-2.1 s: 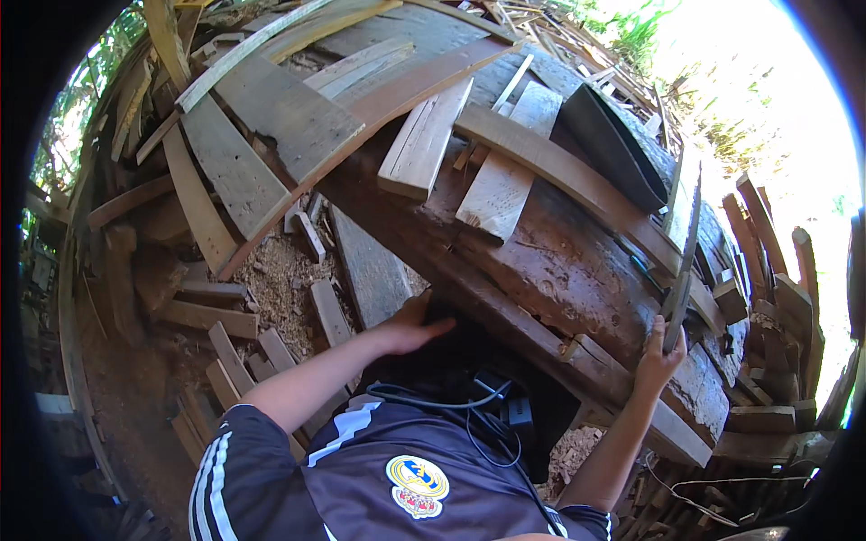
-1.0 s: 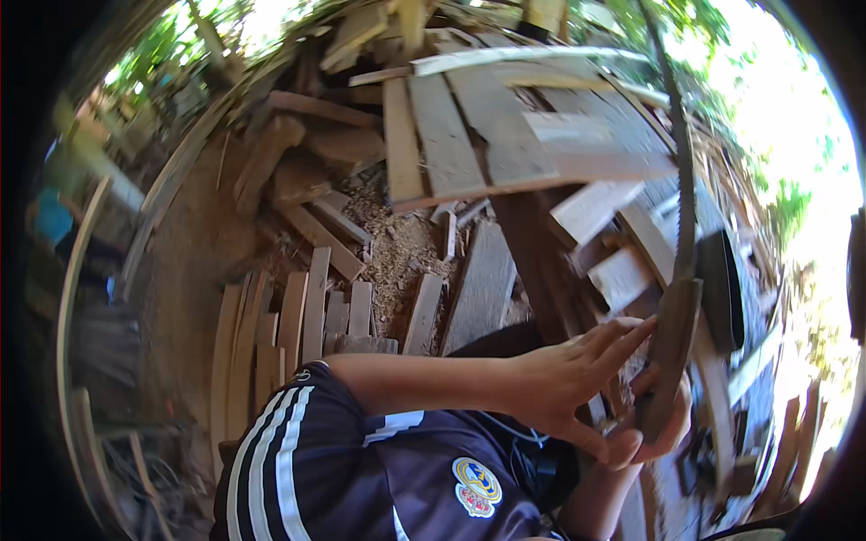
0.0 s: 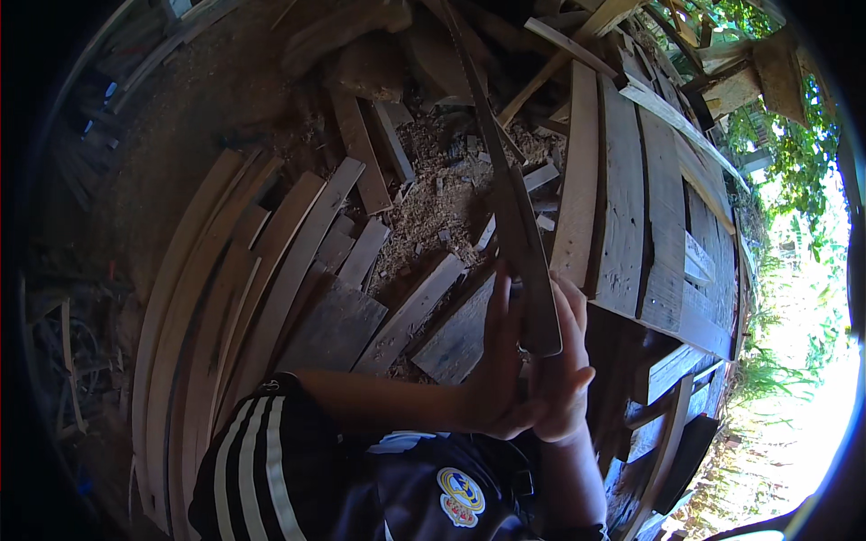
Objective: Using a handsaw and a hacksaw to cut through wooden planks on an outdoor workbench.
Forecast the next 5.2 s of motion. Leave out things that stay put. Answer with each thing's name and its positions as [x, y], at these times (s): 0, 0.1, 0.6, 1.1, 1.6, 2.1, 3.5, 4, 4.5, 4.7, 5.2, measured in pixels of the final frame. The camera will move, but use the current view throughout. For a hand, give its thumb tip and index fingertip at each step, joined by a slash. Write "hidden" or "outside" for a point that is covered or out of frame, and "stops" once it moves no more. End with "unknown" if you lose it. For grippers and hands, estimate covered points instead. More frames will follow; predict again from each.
handsaw with gray handle: [503, 183] [506, 183] [405, 127] [280, 132] [322, 107] [409, 69] [668, 436] hidden hidden hidden hidden
long brown wooden plank: [673, 436] [673, 436] [673, 436] [673, 436] [673, 436] [673, 436] outside [708, 516] [617, 102] [282, 68] [271, 144]
left hand: [550, 405]/[511, 287] [557, 398]/[518, 288] [415, 213]/[375, 152] [289, 165]/[279, 159] [286, 201]/[275, 185] [366, 165]/[364, 140] [607, 416]/[623, 423] [659, 493]/[691, 498] [359, 96]/[352, 41] [261, 164]/[235, 142] [298, 187]/[285, 198]
right hand: [584, 378]/[532, 279] [578, 382]/[532, 292] [555, 427]/[559, 406] [585, 442]/[627, 438] [564, 446]/[623, 437] [557, 446]/[604, 430] outside unknown

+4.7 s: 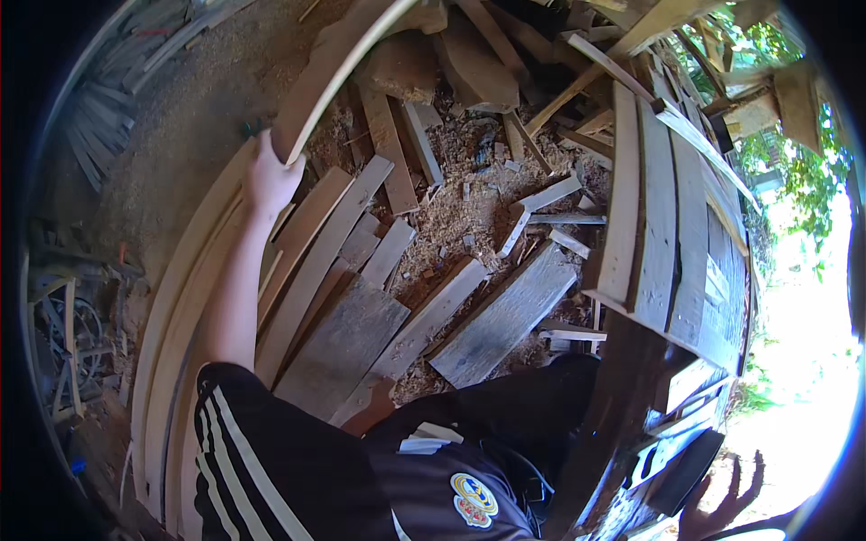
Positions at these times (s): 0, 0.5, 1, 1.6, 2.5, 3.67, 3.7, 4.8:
long brown wooden plank: [332, 57] [307, 134] [318, 142] [313, 156] [322, 178] [320, 186] [318, 188] [325, 185]
left hand: [303, 154]/[277, 128] [331, 181]/[316, 190] [331, 180]/[312, 178] [331, 189]/[310, 185] [337, 246]/[311, 230] [342, 225]/[322, 221] [338, 229]/[319, 224] [349, 231]/[325, 224]
right hand: [739, 469]/[774, 457] [629, 490]/[639, 478] [620, 453]/[630, 434] [641, 530]/[650, 519] outside outside outside outside

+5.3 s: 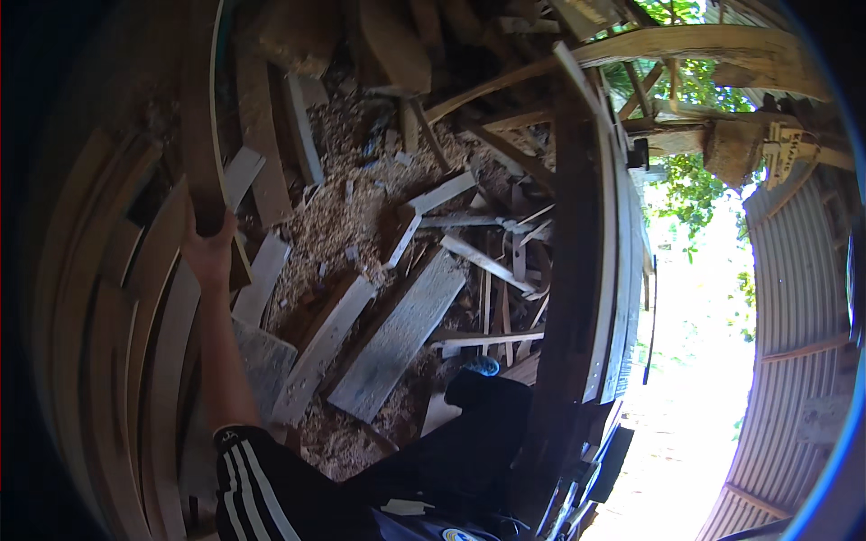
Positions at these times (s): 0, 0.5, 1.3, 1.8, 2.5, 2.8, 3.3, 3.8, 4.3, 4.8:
long brown wooden plank: [202, 128] [286, 61] [819, 233] hidden [683, 505] [641, 465] [582, 463] [582, 476] [580, 490] [576, 488]
green hacksaw: hidden outside [747, 115] [799, 326] outside outside outside outside outside outside
left hand: [230, 212]/[195, 192] [282, 222]/[245, 177] [806, 393]/[848, 215] unknown
right hand: outside outside [588, 518]/[591, 515] [683, 464]/[693, 445] outside outside outside outside outside outside

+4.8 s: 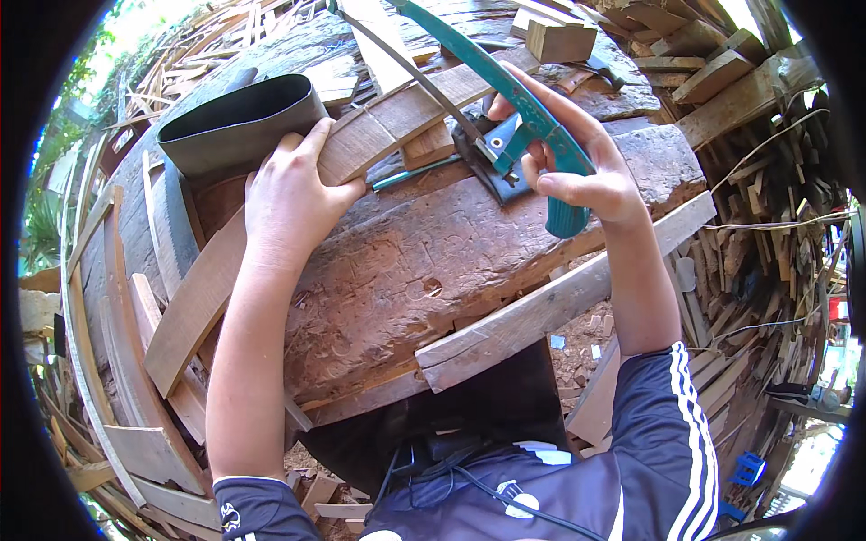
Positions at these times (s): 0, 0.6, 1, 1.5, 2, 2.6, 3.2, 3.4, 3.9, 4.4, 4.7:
long brown wooden plank: [325, 162] [322, 158] [314, 148] [309, 161] [300, 170] [295, 177] [297, 190] [288, 194] [298, 192] [297, 204] [297, 207]
green hacksaw: [487, 92] [457, 93] [497, 108] [463, 164] [491, 248] [481, 231] [478, 248] [515, 322] [516, 305] [539, 320] [509, 277]
left hand: [353, 184]/[322, 125] [357, 180]/[319, 127] [342, 170]/[308, 122] [349, 186]/[319, 132] [341, 178]/[316, 124] [327, 175]/[310, 127] [339, 194]/[318, 148] [330, 197]/[309, 151] [337, 198]/[314, 153] [332, 188]/[332, 157] [325, 182]/[329, 152]
right hand: [550, 182]/[508, 76] [535, 182]/[490, 82] [525, 234]/[515, 180] [490, 287]/[508, 274] [528, 328]/[531, 346] [514, 284]/[521, 312] [510, 333]/[515, 347] [557, 404]/[557, 404] [553, 380]/[558, 395] [581, 400]/[580, 419] [565, 366]/[568, 386]

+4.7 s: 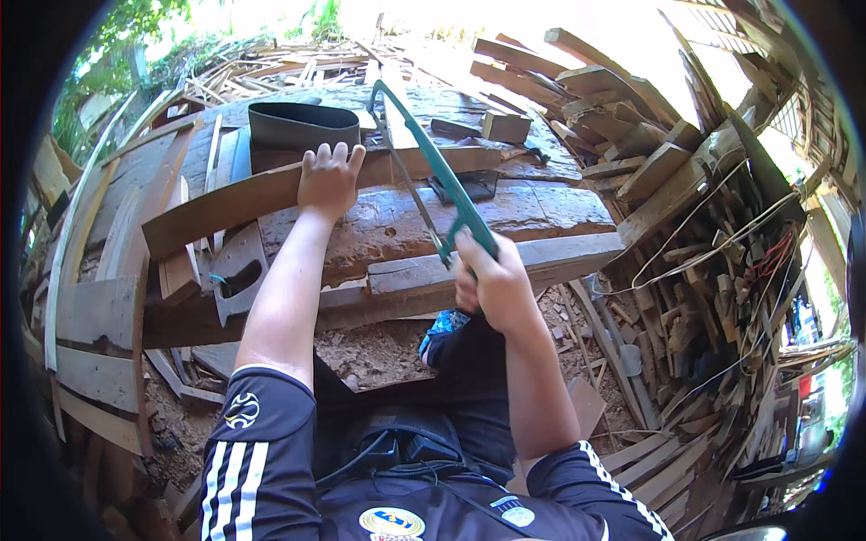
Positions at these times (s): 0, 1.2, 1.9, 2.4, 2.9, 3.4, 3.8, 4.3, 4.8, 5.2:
green hacksaw: [430, 165] [421, 153] [449, 215] [429, 202] [419, 188] [418, 178] stops
left hand: [344, 172]/[354, 153] [340, 174]/[356, 153] [340, 166]/[345, 146] [343, 168]/[348, 149] [349, 175]/[349, 153] [352, 180]/[352, 156] [350, 179]/[347, 158] [355, 181]/[353, 158] [358, 185]/[353, 160] [364, 190]/[359, 165]
right hand: [462, 243]/[467, 269] [427, 189]/[430, 211] [461, 282]/[465, 311] [440, 264]/[443, 287] [431, 253]/[437, 281] [432, 246]/[438, 272] [433, 255]/[435, 279] [433, 248]/[439, 278] [437, 253]/[440, 279] [439, 262]/[447, 288]

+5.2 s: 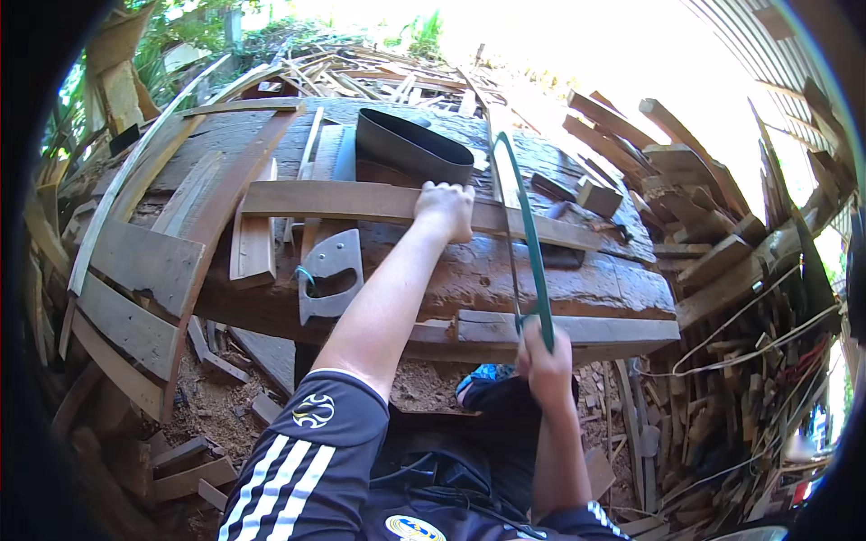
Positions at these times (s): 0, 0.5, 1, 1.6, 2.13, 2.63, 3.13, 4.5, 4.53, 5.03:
green hacksaw: [526, 233] [522, 217] [518, 196] [544, 232] [548, 262] [540, 211] [548, 255] [530, 223] [537, 210] [541, 219]
right hand: [528, 320]/[528, 346] [538, 285]/[537, 310] [532, 284]/[543, 260] [561, 308]/[574, 272] [568, 346]/[582, 309] [548, 287]/[557, 256] [562, 322]/[573, 286] [536, 281]/[555, 246] [534, 279]/[553, 245] [549, 289]/[560, 254]

